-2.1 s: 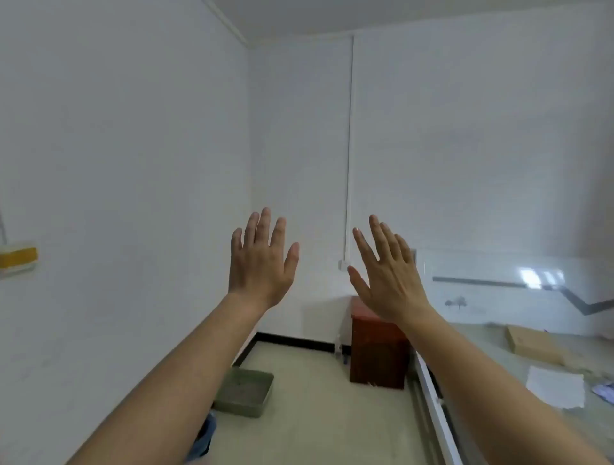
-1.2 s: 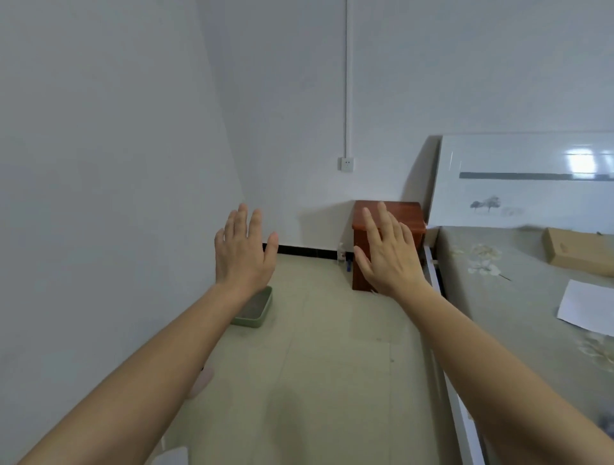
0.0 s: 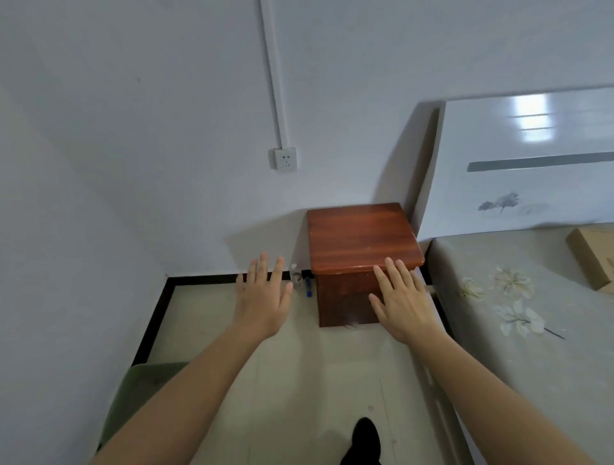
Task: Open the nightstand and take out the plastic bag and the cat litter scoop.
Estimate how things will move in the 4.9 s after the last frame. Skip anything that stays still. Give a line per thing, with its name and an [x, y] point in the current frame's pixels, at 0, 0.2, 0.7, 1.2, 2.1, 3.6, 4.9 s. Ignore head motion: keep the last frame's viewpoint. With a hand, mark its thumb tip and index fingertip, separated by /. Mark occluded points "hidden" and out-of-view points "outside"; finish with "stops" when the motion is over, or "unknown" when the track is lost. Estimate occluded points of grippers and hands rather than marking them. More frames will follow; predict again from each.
red-brown wooden nightstand door: [361, 306] [361, 306] [361, 306] [362, 297] [359, 327] [389, 347] [389, 347]
left hand: [289, 281]/[278, 258] [308, 270]/[296, 249] [310, 316]/[306, 301] [319, 304]/[319, 292] [325, 299]/[313, 281] [319, 313]/[316, 315] [343, 316]/[338, 310]
right hand: [371, 293]/[379, 268] [366, 281]/[369, 261] [349, 322]/[346, 305] [345, 301]/[342, 287] [342, 320]/[349, 320] [361, 313]/[360, 307] [363, 287]/[366, 284]

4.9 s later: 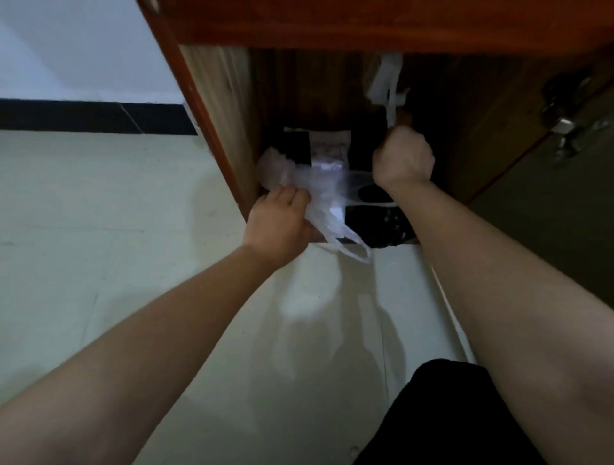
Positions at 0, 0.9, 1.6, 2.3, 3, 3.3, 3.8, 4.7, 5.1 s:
red-brown wooden nightstand door: [555, 216] [555, 216] [555, 216] [555, 216] [555, 216] [555, 216] [555, 216] [427, 292] [357, 224]
translucent plastic bag with red print: [312, 197] outside outside outside stops
white slotted litter scoop: [389, 91] outside outside outside stops
left hand: [313, 222]/[299, 204] outside outside outside outside [97, 44]/outside unknown
right hand: [387, 142]/[397, 134] [16, 270]/[36, 285] outside outside [199, 250]/[226, 229] [562, 328]/outside outside [511, 244]/[490, 300] [386, 102]/[354, 163]

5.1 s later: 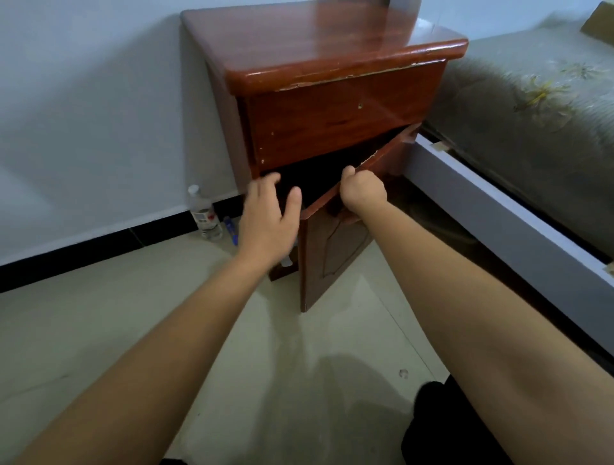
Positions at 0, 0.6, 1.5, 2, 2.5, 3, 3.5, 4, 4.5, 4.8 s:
red-brown wooden nightstand door: [347, 222] [343, 195] [312, 207] hidden hidden hidden hidden hidden hidden hidden
left hand: [296, 188]/[281, 176] [288, 193]/[264, 176] [59, 301]/[36, 275] outside outside outside outside outside outside outside
right hand: [354, 167]/[347, 189] [336, 170]/[344, 162] [209, 225]/[215, 198] outside outside outside outside outside outside outside

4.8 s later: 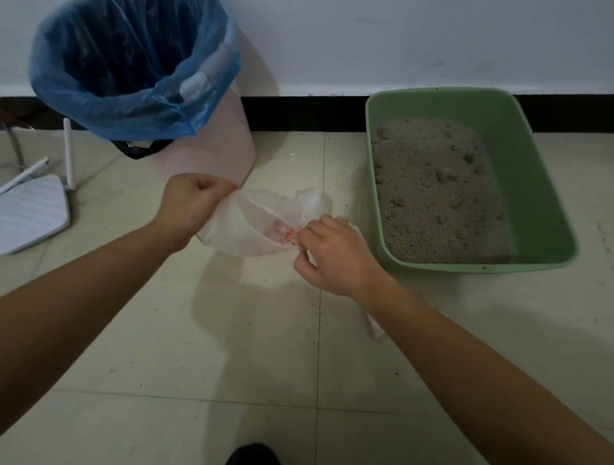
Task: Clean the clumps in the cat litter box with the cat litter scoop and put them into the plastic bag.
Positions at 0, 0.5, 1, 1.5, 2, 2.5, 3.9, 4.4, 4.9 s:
translucent plastic bag with red print: [264, 222] [282, 256] [283, 240] [286, 237] [289, 245] [292, 233] [327, 202] stops
white slotted litter scoop: [365, 288] [365, 288] [365, 288] [365, 288] [365, 288] [365, 288] [443, 172] [511, 178] [499, 172]
left hand: [233, 186]/[234, 186] [260, 246]/[274, 226] [265, 254]/[269, 219] [260, 269]/[275, 224] [274, 277]/[272, 220] [285, 253]/[259, 216] [312, 195]/[307, 187] [394, 169]/[367, 170] [378, 186]/[363, 159]
right hand: [304, 251]/[307, 245] [297, 269]/[296, 270] [303, 257]/[320, 220] [310, 245]/[301, 239] [325, 267]/[313, 207] [305, 226]/[313, 199] [486, 210]/[470, 187] [548, 178]/[550, 170] [512, 168]/[513, 151]

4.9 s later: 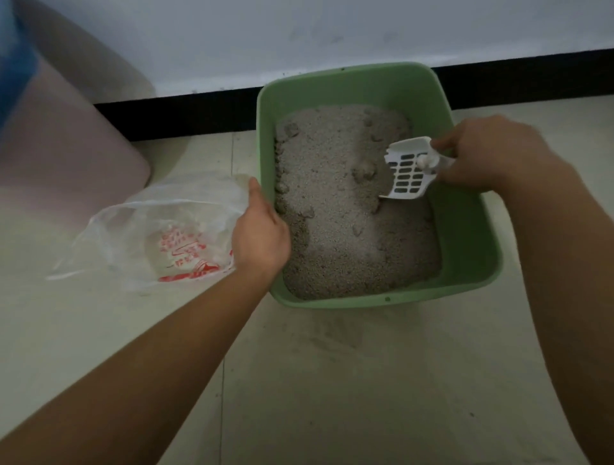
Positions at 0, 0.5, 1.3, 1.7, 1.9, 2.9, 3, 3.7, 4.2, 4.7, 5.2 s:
white slotted litter scoop: [414, 168] [370, 180] [370, 182] [382, 194] [372, 187] [276, 184] [248, 189] [355, 188] [367, 255] [337, 228] [324, 215]
green litter box: [369, 187] [366, 188] [368, 191] [379, 203] stops
large gray litter clump: [364, 172] [358, 175] [373, 175] [385, 188] [371, 171] [271, 186] [246, 189] [218, 225] [200, 248] stops
left hand: [266, 203]/[247, 171] [264, 196]/[250, 174] [261, 200]/[277, 216] [277, 222]/[291, 231] [277, 229]/[284, 230] [162, 282]/[179, 275] [170, 287]/[184, 280] [239, 260]/[230, 242] [276, 207]/[289, 209] [275, 210]/[285, 202] [274, 209]/[281, 203]
right hand: [424, 165]/[428, 140] [366, 195]/[376, 179] [391, 217]/[399, 194] [405, 222]/[417, 195] [395, 219]/[404, 194] [302, 219]/[297, 204] [282, 223]/[269, 204] [389, 210]/[388, 209] [395, 264]/[403, 262] [343, 230]/[353, 245] [329, 223]/[333, 244]

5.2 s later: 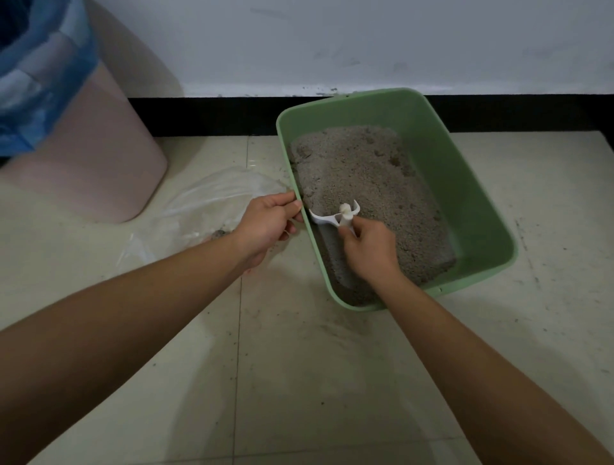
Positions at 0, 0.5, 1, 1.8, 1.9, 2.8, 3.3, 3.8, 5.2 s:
translucent plastic bag with red print: [203, 219] [203, 219] [203, 219] [203, 219] [203, 219] [192, 242] [207, 230] stops
white slotted litter scoop: [338, 213] [338, 192] [384, 176] [385, 184] [387, 182] [227, 206] [345, 138] [333, 129] [395, 148]
bunch of small litter clumps: hidden [329, 181] [382, 173] [385, 186] [386, 185] [207, 255] stops
left hand: [298, 203]/[302, 199] [289, 214]/[304, 199] [332, 244]/[326, 231] [291, 233]/[281, 230] [277, 265]/[262, 226] [205, 281]/[226, 262] [262, 218]/[256, 226] [293, 180]/[289, 173] [298, 189]/[280, 159]
right hand: [345, 219]/[346, 238] [354, 211]/[350, 216] [400, 214]/[402, 189] [405, 217]/[401, 192] [402, 217]/[397, 194] [284, 232]/[256, 194] [375, 173]/[367, 143] [361, 142]/[358, 132] [394, 154]/[413, 161]

